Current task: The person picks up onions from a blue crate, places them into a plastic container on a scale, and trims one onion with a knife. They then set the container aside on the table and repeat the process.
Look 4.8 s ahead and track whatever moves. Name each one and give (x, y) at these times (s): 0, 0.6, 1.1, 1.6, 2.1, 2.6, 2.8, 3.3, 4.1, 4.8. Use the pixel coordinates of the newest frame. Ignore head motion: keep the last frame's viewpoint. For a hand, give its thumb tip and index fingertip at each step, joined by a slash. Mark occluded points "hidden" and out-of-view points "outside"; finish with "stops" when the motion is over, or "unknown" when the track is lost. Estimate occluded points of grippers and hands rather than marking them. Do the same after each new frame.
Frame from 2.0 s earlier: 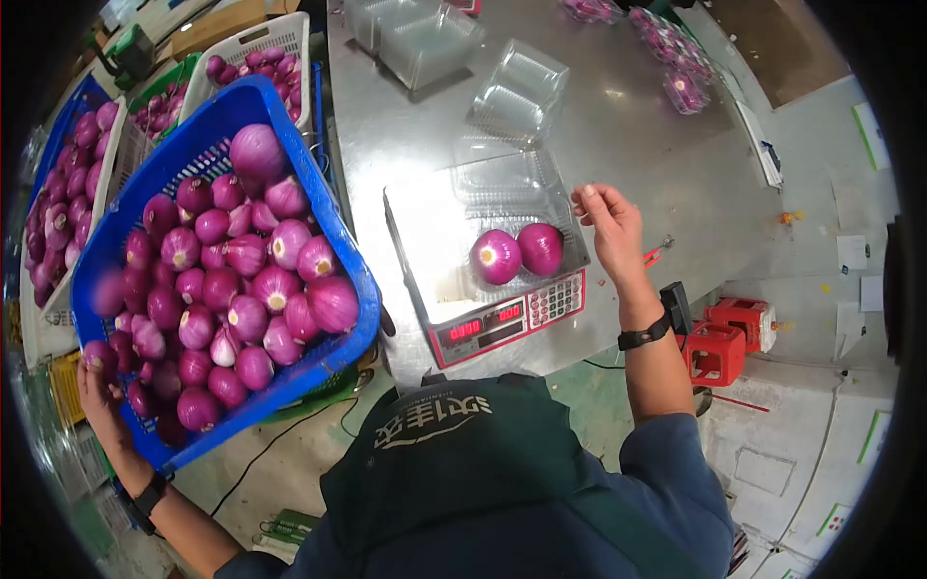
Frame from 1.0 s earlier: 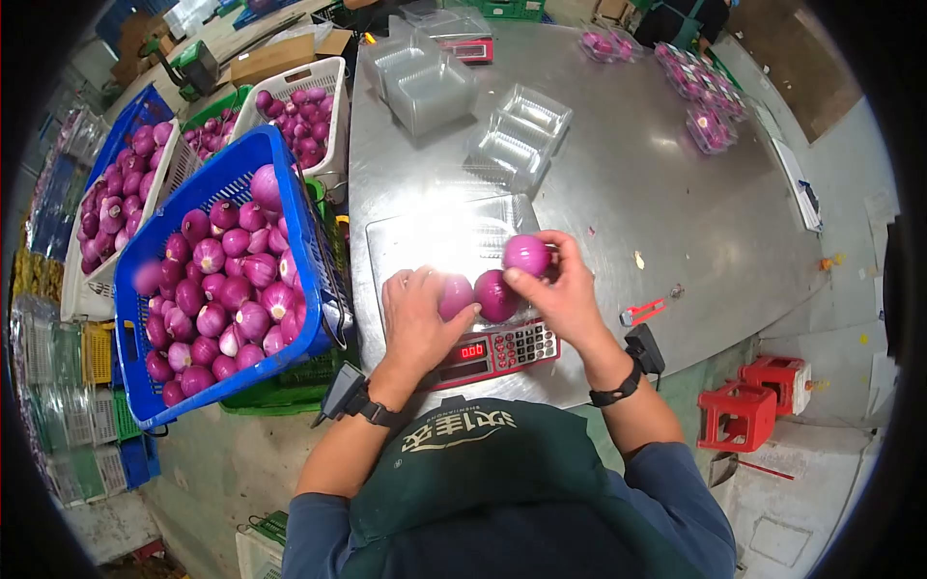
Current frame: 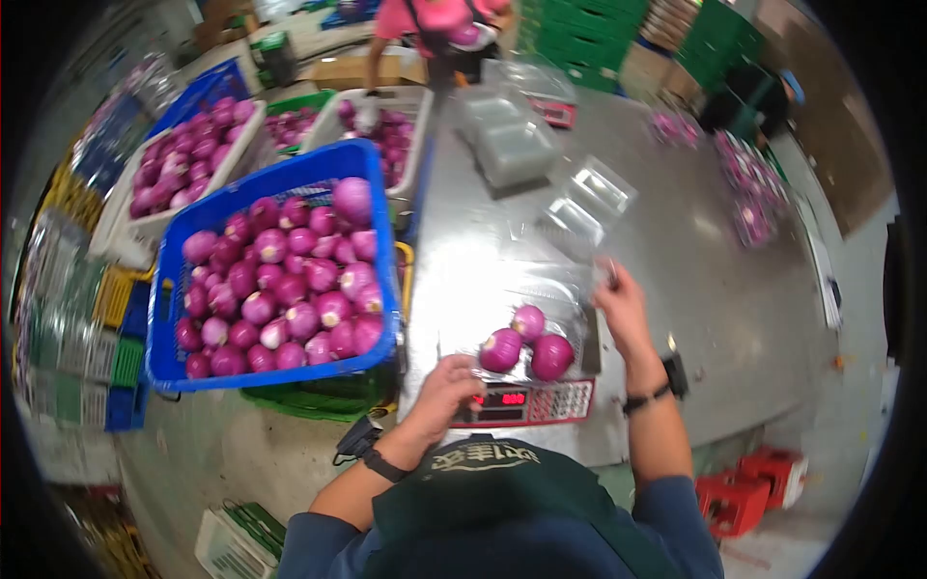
clear plastic clamshell container: (536, 326) (546, 338) (601, 352) (734, 268) (745, 251) stops
clear plastic clamshell container: (587, 207) (587, 207) (587, 207) (587, 207) (587, 207) (584, 208) (584, 205) (517, 317) (523, 309) (523, 309)
red onion: (529, 323) (545, 324) (614, 329) (759, 263) hidden hidden hidden hidden hidden hidden
dark red onion: (552, 356) (565, 354) (631, 365) (754, 275) hidden hidden hidden hidden hidden hidden
red onion: (501, 349) (518, 349) (595, 353) (749, 256) hidden hidden hidden hidden hidden hidden
dark red onion: hidden hidden hidden hidden hidden hidden hidden hidden (364, 320) (523, 334)
left hand: (478, 383)/(474, 364) (491, 362)/(490, 364) (575, 364)/(565, 359) (307, 315)/(283, 320) (267, 334)/(257, 341) (286, 332)/(277, 345) (287, 334)/(281, 347) (237, 280)/(217, 280) (308, 302)/(337, 297) (232, 317)/(215, 290)
right hand: (594, 295)/(599, 259) (581, 392)/(587, 366) (649, 354)/(627, 355) (746, 275)/(738, 280) (638, 246)/(638, 242) (568, 232)/(576, 234) (570, 228)/(583, 227) (506, 384)/(519, 364) (323, 358)/(310, 284) (517, 322)/(507, 312)

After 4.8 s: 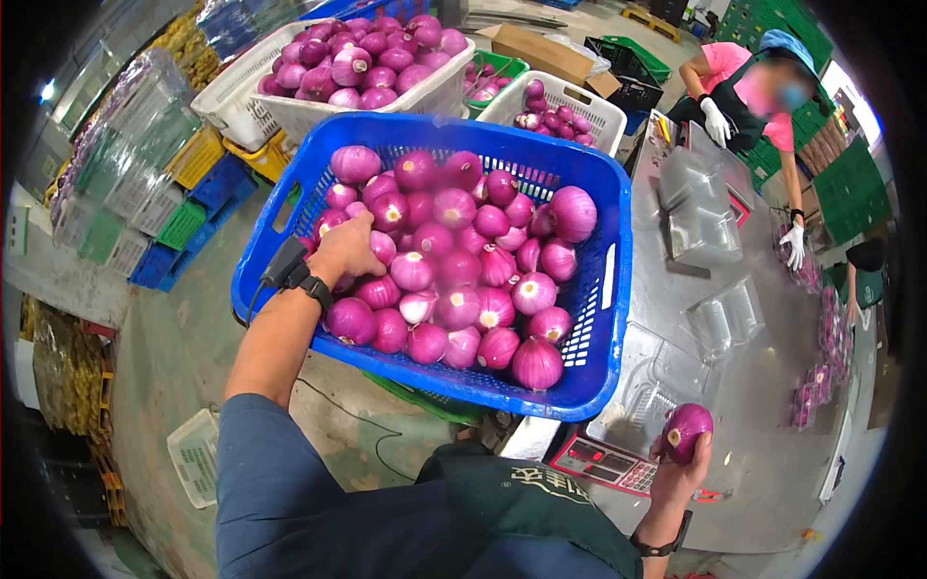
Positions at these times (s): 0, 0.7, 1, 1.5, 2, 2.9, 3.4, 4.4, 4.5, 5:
clear plastic clamshell container: (652, 398) (652, 398) (652, 398) (652, 398) (661, 396) (663, 422) (720, 434) hidden hidden hidden
dark red onion: (688, 433) (705, 435) (702, 437) (680, 422) (682, 423) (699, 439) (747, 447) hidden hidden hidden
pale purple onion: hidden (523, 373) (663, 445) (667, 430) (666, 429) (682, 434) (742, 432) hidden hidden hidden
left hand: (380, 271)/(365, 227) (502, 363)/(542, 326) (664, 480)/(682, 420) (664, 448)/(687, 414) (631, 458)/(631, 426) (657, 445)/(657, 431) (691, 456)/(690, 443) unknown
right hand: (713, 434)/(693, 413) (721, 450)/(715, 424) (694, 460)/(729, 425) (681, 442)/(709, 415) (730, 396)/(735, 384) (697, 480)/(702, 457) (756, 457)/(743, 452) unknown

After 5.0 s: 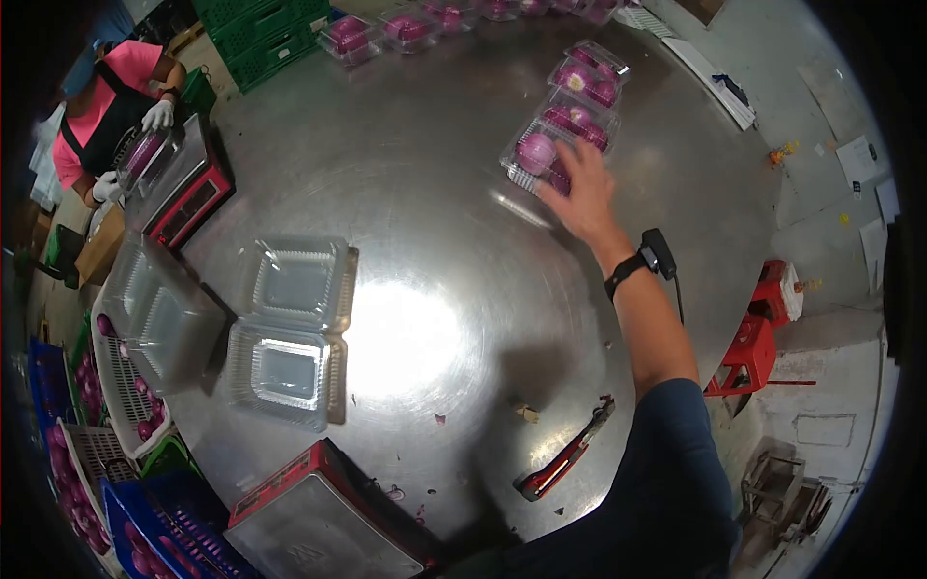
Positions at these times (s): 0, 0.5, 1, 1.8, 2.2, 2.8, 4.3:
clear plastic clamshell container: (293, 330) (293, 330) (291, 320) (304, 538) (303, 528) stops

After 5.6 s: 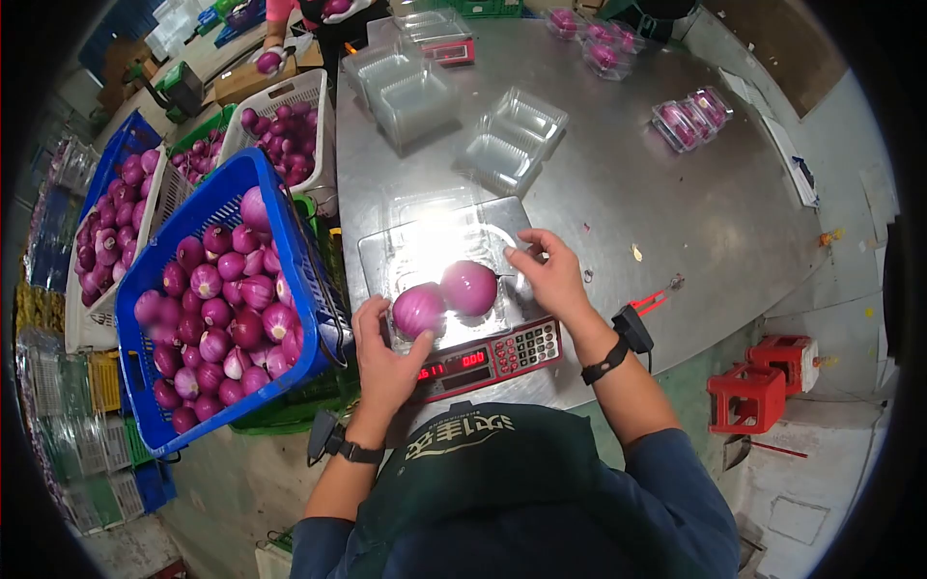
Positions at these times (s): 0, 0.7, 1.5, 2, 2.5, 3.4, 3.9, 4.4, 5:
clear plastic clamshell container: (446, 268) (443, 297) (527, 268) (641, 169) (662, 139) stops
clear plastic clamshell container: (513, 140) (513, 140) (513, 140) (513, 140) (514, 142) (489, 156) (438, 271) (455, 267) (455, 267)
red onion: (468, 288) (468, 289) (562, 257) (668, 174) (679, 149) stops
red onion: (420, 311) (421, 309) (518, 269) (646, 155) (661, 131) stops
red onion: hidden hidden hidden hidden hidden hidden (217, 342) (213, 334) (331, 284)
left hand: (424, 333)/(384, 301) (395, 348)/(393, 349) (496, 306)/(487, 286) (470, 318)/(458, 308) (328, 337)/(312, 327) (194, 352)/(180, 339) (216, 344)/(202, 326) (215, 343)/(197, 327) (238, 324)/(219, 305)
right hand: (507, 256)/(520, 242) (514, 331)/(504, 266) (577, 277)/(572, 258) (674, 174)/(658, 182) (524, 165)/(525, 158) (467, 210)/(485, 203) (394, 331)/(398, 307) (287, 333)/(286, 322) (281, 328)/(304, 248)

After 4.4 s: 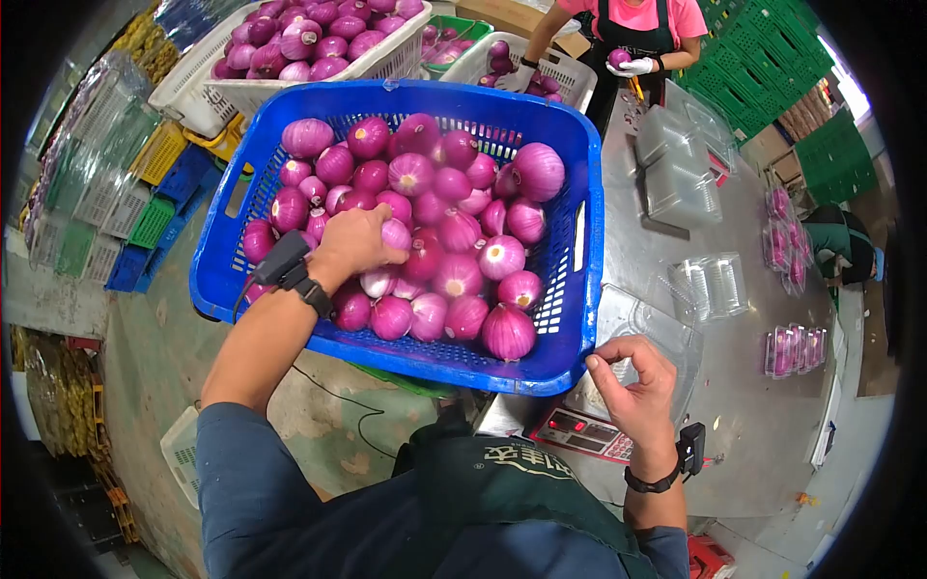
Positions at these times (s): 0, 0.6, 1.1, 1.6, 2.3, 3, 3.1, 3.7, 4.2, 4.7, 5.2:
red onion: (388, 236) (641, 344) (673, 383) (651, 388) stops
dark red onion: (422, 256) (430, 243) (437, 226) (544, 394) (623, 464) (650, 479) (648, 482) (649, 492) (654, 499) (663, 483) (647, 492)
red utility knife: (700, 462) (700, 462) (700, 462) (700, 462) (696, 458) (653, 504) (649, 506) (642, 505) (650, 498) (704, 464) (704, 464)
left hand: (400, 255)/(382, 218) (450, 262)/(428, 219) (450, 260)/(455, 217) (585, 464)/(579, 341) (645, 507)/(657, 433) (663, 516)/(685, 466) (657, 519)/(681, 470) (657, 524)/(680, 483) (660, 524)/(686, 487) (675, 513)/(687, 463) (660, 518)/(671, 471)
right hand: (592, 362)/(604, 354) (622, 369)/(657, 305) (701, 408)/(692, 362) (703, 414)/(720, 403) (699, 454)/(702, 453) (665, 505)/(682, 492) (664, 508)/(680, 496) (661, 511)/(675, 498) (669, 505)/(679, 495) (699, 486)/(715, 470) (673, 473)/(676, 467)

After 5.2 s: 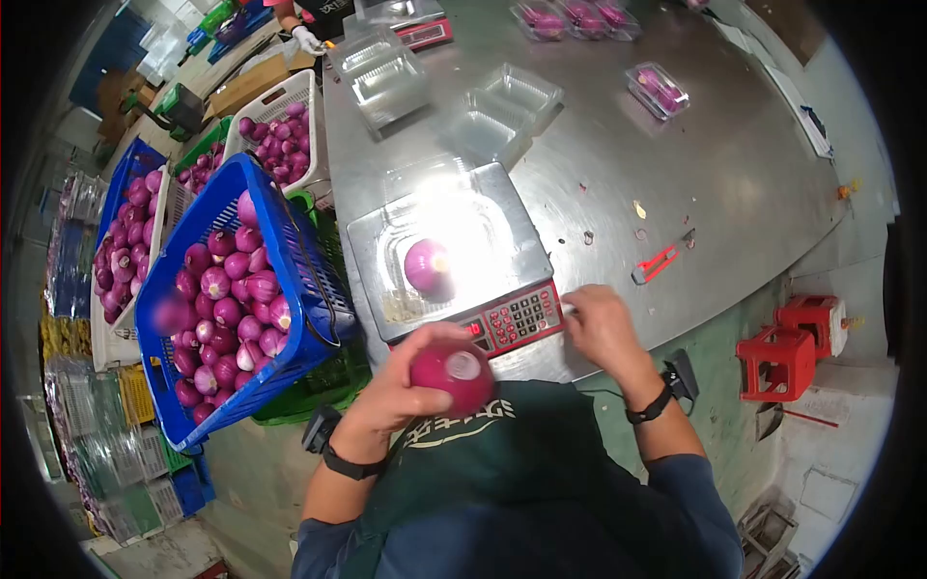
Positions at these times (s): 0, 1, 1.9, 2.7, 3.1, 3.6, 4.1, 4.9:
clear plastic clamshell container: (437, 232) (437, 232) (431, 236) (435, 235) (438, 261) (439, 255) (474, 249) (647, 107)
red onion: (429, 266) (472, 226) (451, 248) (451, 248) (459, 249) (465, 242) (560, 177) (656, 116)
dark red onion: (450, 376) (368, 287) (403, 271) (403, 271) (416, 265) (417, 262) (450, 258) (641, 92)
left hand: (456, 404)/(467, 334) (394, 308)/(358, 255) (393, 294)/(359, 265) (383, 316)/(385, 299) (391, 307)/(384, 311) (363, 288)/(361, 285) (440, 252)/(425, 246) (238, 339)/(228, 337)
right hand: (558, 317)/(555, 308) (476, 229)/(456, 190) (483, 224)/(492, 198) (478, 203)/(471, 157) (500, 285)/(499, 253) (542, 259)/(546, 243) (553, 257)/(562, 238) (641, 125)/(649, 137)

